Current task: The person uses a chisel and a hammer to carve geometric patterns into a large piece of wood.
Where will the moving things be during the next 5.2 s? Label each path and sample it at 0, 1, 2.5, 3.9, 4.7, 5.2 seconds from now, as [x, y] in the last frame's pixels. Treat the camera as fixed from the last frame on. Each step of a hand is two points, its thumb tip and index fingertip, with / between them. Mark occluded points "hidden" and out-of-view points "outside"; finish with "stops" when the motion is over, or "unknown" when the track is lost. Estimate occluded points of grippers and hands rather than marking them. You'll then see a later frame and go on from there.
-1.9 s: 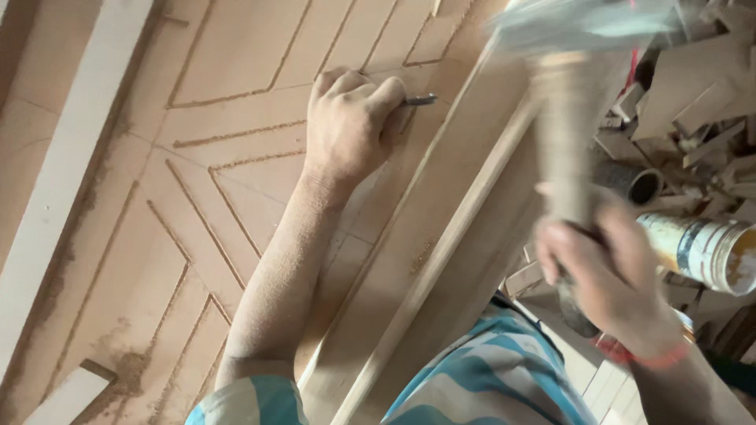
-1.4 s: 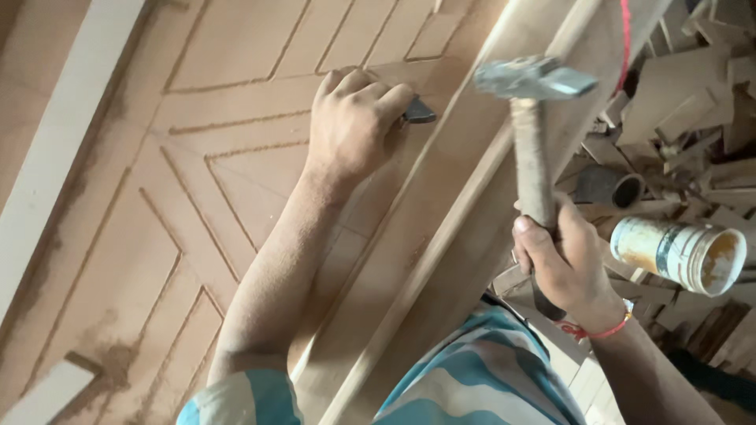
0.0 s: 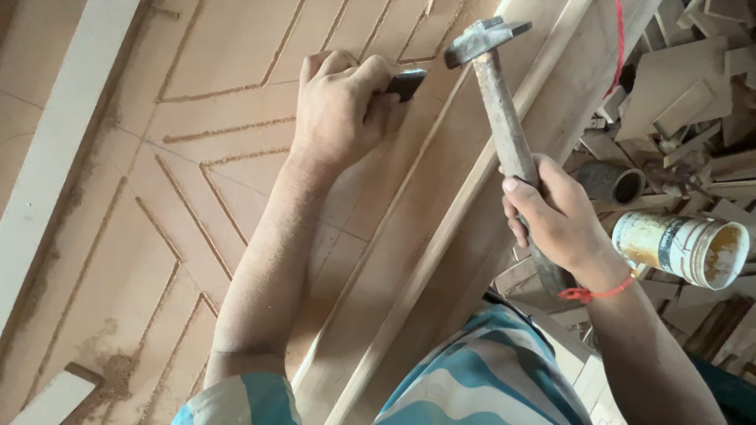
wooden-handled hammer: [510, 139] [508, 126] [510, 133] [507, 137] [490, 142] [494, 146]
flat dark metal chisel: [403, 84] [381, 112] [387, 109] stops
left hand: [390, 96]/[379, 92] [377, 132]/[370, 113] [377, 120]/[364, 115] [377, 122]/[363, 118] stops
right hand: [509, 183]/[506, 185] [496, 177]/[500, 169] [496, 175]/[503, 170] [504, 178]/[505, 180] [503, 215]/[500, 199] [503, 226]/[498, 215]

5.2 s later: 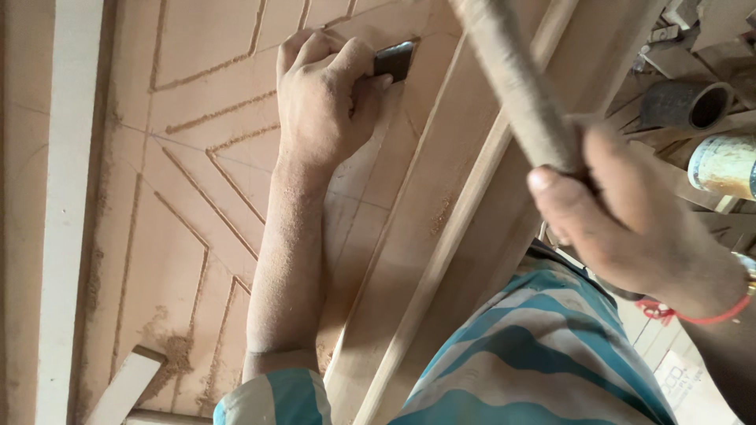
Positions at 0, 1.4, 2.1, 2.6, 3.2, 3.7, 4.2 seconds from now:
wooden-handled hammer: [517, 83] [514, 128] [511, 127] [507, 124] [509, 165] [495, 176] [520, 151]
flat dark metal chisel: [391, 61] [369, 40] [393, 72] [392, 77] [402, 94] [402, 110] [352, 33]
left hand: [385, 78]/[364, 76] [365, 59]/[346, 59] [385, 89]/[369, 76] [389, 90]/[371, 79] [382, 93]/[377, 92] [380, 104]/[387, 95] [339, 42]/[319, 51]
right hand: [534, 180]/[530, 167] [518, 186]/[521, 188] [507, 182]/[510, 179] [508, 182]/[510, 176] [511, 220]/[513, 194] [509, 230]/[512, 209] [516, 204]/[521, 204]

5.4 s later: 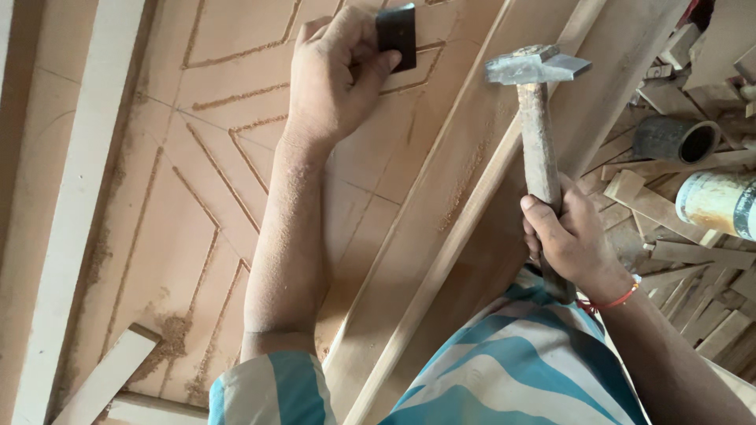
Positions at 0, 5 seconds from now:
wooden-handled hammer: [539, 151] [545, 8]
right hand: [526, 201]/[529, 205] [525, 50]/[523, 20]

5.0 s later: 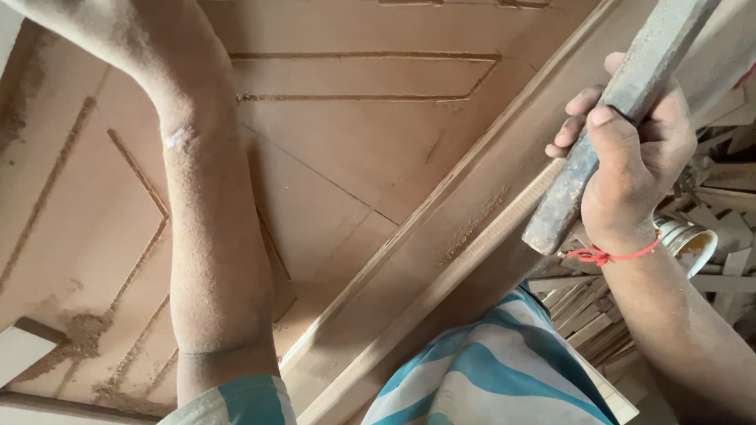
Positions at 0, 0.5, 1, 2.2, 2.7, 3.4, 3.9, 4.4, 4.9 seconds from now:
wooden-handled hammer: [644, 73] [625, 76] [585, 102] [523, 71] [392, 4] outside outside outside outside
flat dark metal chisel: hidden hidden hidden [241, 354] [263, 329] [261, 341] [259, 331] stops
right hand: [604, 112]/[609, 73] [596, 119]/[600, 80] [604, 65]/[577, 75] [542, 119]/[539, 111] [388, 20]/[357, 3] outside/[390, 3] outside outside outside

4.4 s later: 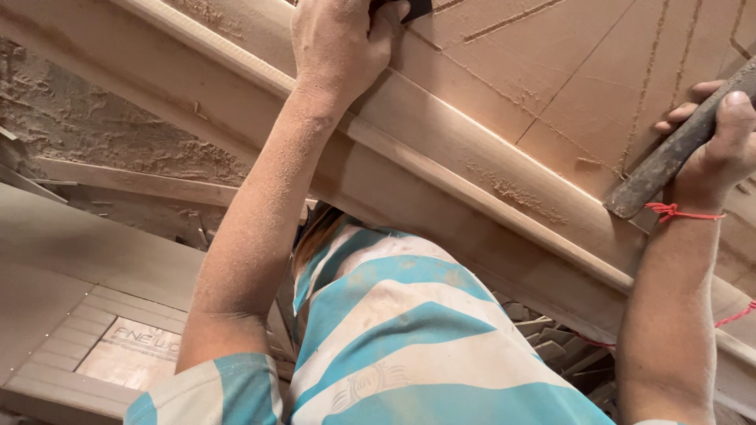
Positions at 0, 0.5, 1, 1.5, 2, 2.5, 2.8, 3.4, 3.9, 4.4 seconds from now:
wooden-handled hammer: [735, 92] [744, 85] [743, 83] [739, 88] [537, 68] [691, 106] [566, 79] [583, 117] stops
right hand: [734, 109]/[700, 106] [730, 109]/[696, 109] [732, 106]/[695, 108] [705, 124]/[725, 99] [540, 160]/[550, 42] [559, 163]/[591, 51] [546, 144]/[562, 43] [552, 174]/[602, 111] stops

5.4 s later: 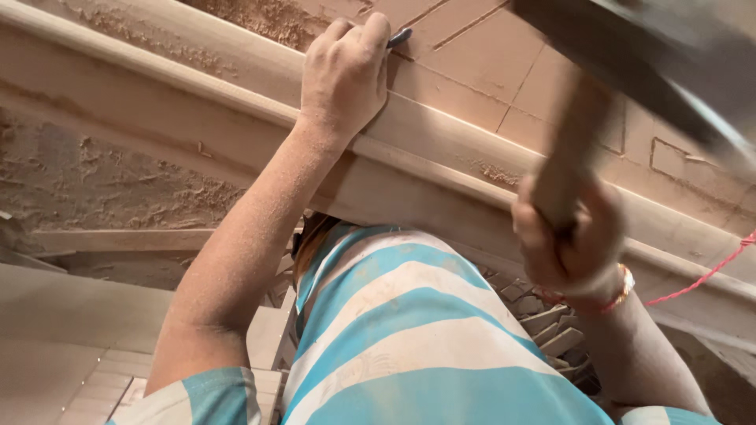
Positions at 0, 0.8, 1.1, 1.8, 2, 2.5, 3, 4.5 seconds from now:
wooden-handled hammer: [579, 130] [547, 107] [551, 113] [556, 114] [556, 110] [557, 113] [558, 108] [532, 91]
flat dark metal chisel: [398, 39] outside [366, 5] [416, 29] [414, 31] [418, 36] [420, 30] [423, 32]
left hand: [379, 35]/[375, 40] [350, 3]/outside [358, 6]/outside [411, 38]/[395, 30] [409, 39]/[398, 21] [412, 38]/[398, 37] [415, 41]/[398, 36] [417, 42]/[399, 40]
right hand: [518, 197]/[556, 151] [534, 152]/[566, 89] [540, 151]/[571, 87] [542, 149]/[575, 85] [542, 149]/[576, 85] [543, 146]/[578, 82] [541, 148]/[575, 84] [530, 163]/[563, 91]

